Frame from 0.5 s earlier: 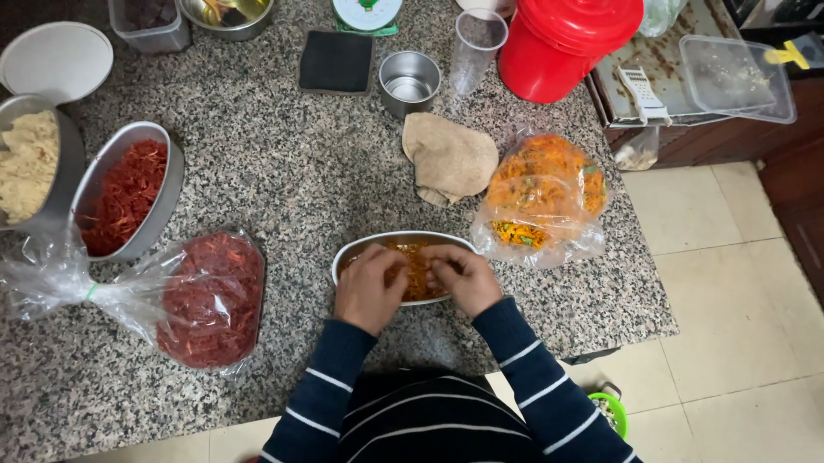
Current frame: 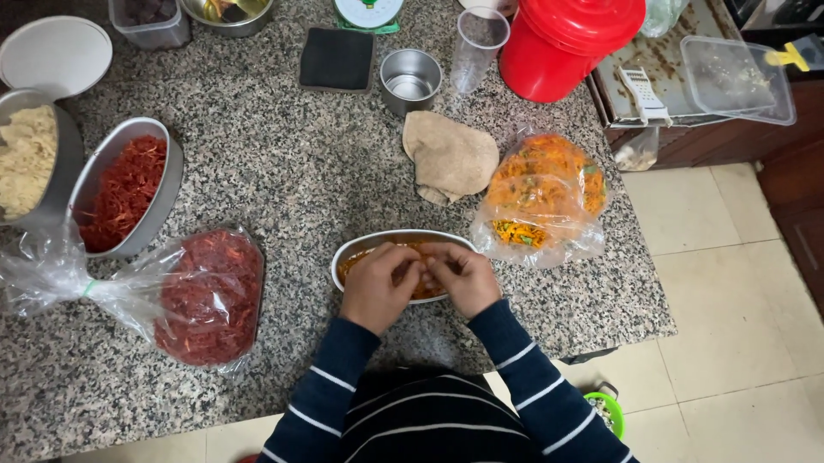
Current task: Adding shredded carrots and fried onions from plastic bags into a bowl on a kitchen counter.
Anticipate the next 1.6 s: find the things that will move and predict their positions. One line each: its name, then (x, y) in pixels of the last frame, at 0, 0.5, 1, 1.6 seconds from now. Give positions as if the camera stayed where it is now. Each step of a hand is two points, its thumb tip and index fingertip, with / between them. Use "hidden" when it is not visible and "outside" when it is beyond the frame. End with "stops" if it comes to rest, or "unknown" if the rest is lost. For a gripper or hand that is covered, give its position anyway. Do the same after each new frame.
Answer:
left hand: (417, 263)/(420, 260) (413, 256)/(413, 263) (414, 268)/(414, 268) (400, 271)/(393, 274)
right hand: (429, 260)/(421, 248) (430, 259)/(424, 263) (426, 266)/(422, 270) (436, 267)/(442, 263)

